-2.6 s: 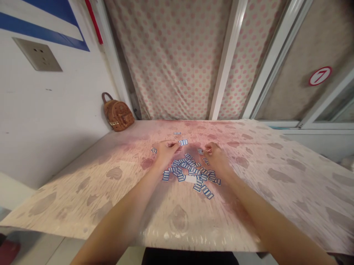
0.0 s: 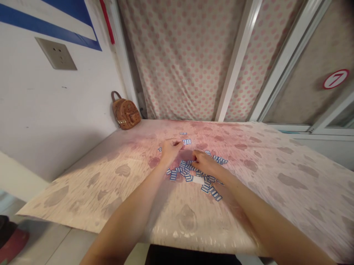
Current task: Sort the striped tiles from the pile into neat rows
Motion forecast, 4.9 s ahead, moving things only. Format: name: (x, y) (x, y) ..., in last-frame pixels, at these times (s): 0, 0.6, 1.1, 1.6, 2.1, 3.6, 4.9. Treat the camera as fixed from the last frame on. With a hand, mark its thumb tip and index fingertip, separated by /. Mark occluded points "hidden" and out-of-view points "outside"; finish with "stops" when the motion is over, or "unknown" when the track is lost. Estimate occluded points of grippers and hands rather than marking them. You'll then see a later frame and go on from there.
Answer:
small stack of blue-striped tiles: (187, 141) (193, 144) (200, 147) (201, 148) (201, 147) (185, 133) (185, 134)
blue-striped tile: (194, 160) (199, 144) (201, 147) (201, 149) hidden hidden hidden
left hand: (183, 143)/(185, 144) (190, 145)/(191, 147) (196, 147)/(196, 149) (196, 149)/(197, 150) (197, 148)/(197, 150) (186, 136)/(182, 135) (183, 138)/(181, 135)
right hand: (194, 162)/(193, 161) (205, 146)/(201, 149) (207, 148)/(208, 151) (206, 149)/(207, 153) (204, 150)/(204, 145) (233, 145)/(231, 140) (230, 149)/(227, 143)

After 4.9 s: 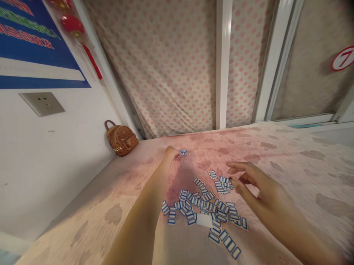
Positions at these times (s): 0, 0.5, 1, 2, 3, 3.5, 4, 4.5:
small bunch of blue-striped tiles: (159, 179) (159, 179) (169, 178) (200, 177) (202, 179) (192, 175) (192, 175) (189, 172)
blue-striped tile: hidden hidden hidden hidden hidden hidden (218, 181) (212, 170)
right hand: (232, 178)/(228, 167) (233, 175)/(228, 166) (215, 165)/(212, 161) (206, 175)/(207, 178) (204, 179)/(209, 180) (227, 175)/(222, 175) (220, 186)/(216, 181) (214, 175)/(209, 170)

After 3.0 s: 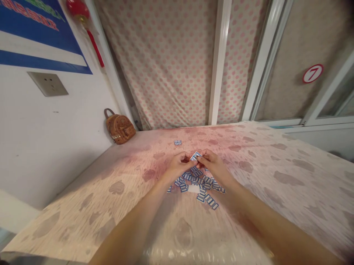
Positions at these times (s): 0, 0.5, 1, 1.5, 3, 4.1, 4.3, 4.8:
small bunch of blue-striped tiles: (195, 157) (186, 156) (185, 157) (180, 155) (190, 155) stops
blue-striped tile: hidden hidden (207, 164) (203, 156) (195, 154) (194, 154) (194, 154) hidden
left hand: (198, 161)/(193, 160) (185, 155)/(184, 156) (186, 156)/(184, 156) (184, 155)/(183, 155) (193, 154)/(193, 154) stops
right hand: (196, 157)/(200, 159) (215, 159)/(211, 159) (209, 168)/(205, 164) (204, 161)/(200, 157) (197, 154)/(200, 158) (196, 157)/(190, 149) (195, 158)/(190, 148) (197, 154)/(196, 156)

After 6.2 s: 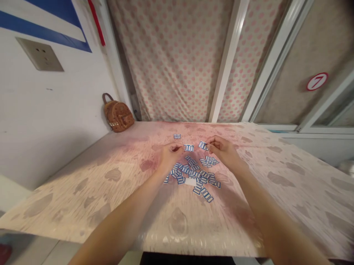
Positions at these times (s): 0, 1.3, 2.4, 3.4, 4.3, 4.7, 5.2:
blue-striped tile: (204, 146) (196, 151) (196, 149) hidden hidden hidden hidden
left hand: (186, 148)/(187, 148) (194, 151)/(194, 151) (192, 148)/(192, 149) (187, 145)/(185, 146) stops
right hand: (206, 146)/(207, 146) (198, 150)/(200, 152) (194, 153)/(190, 143) (212, 160)/(214, 158) (211, 163)/(210, 157) (210, 162)/(209, 160) (192, 175)/(193, 172)

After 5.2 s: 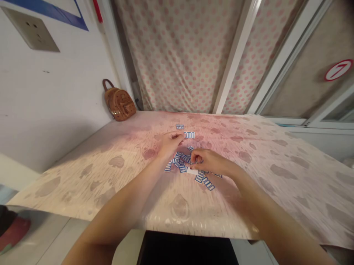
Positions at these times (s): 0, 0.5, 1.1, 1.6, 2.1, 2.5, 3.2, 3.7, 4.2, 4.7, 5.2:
small bunch of blue-striped tiles: (190, 135) (189, 135) (189, 135) (190, 135) (193, 136) (198, 137) (200, 137) (197, 137) (198, 139) stops
striped tile with white back: (192, 171) (192, 171) (202, 137) (207, 133) (205, 136) (204, 137) (202, 137) (198, 136) (199, 138) (198, 138) (201, 138)
left hand: (189, 134)/(187, 135) (188, 134)/(187, 135) (188, 134)/(187, 135) (188, 135)/(188, 136) (191, 135)/(190, 136) (194, 136)/(195, 136) (197, 137)/(198, 138) (195, 135)/(195, 136) (197, 137)/(195, 138) stops
right hand: (195, 164)/(196, 161) (197, 172)/(191, 171) (205, 135)/(202, 138) (207, 136)/(208, 133) (203, 137)/(205, 141) (200, 139)/(200, 143) (200, 139)/(200, 145) (199, 141)/(202, 127) (200, 141)/(196, 133) (209, 131)/(201, 138) (207, 132)/(202, 143)

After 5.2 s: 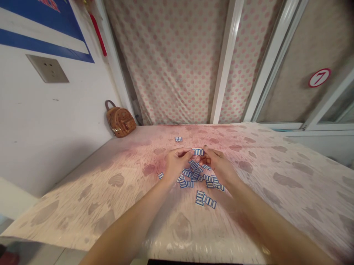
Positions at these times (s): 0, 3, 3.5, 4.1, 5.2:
small bunch of blue-striped tiles: (198, 152) (180, 141) stops
striped tile with white back: (199, 152) (180, 141) stops
left hand: (194, 151)/(195, 152) (176, 147)/(174, 148) (194, 164)/(189, 160) (190, 163)/(190, 158) (194, 155)/(191, 155)
right hand: (203, 146)/(200, 156) (210, 147)/(208, 148) (208, 150)/(206, 151) (203, 155)/(201, 156) (199, 156)/(199, 159)

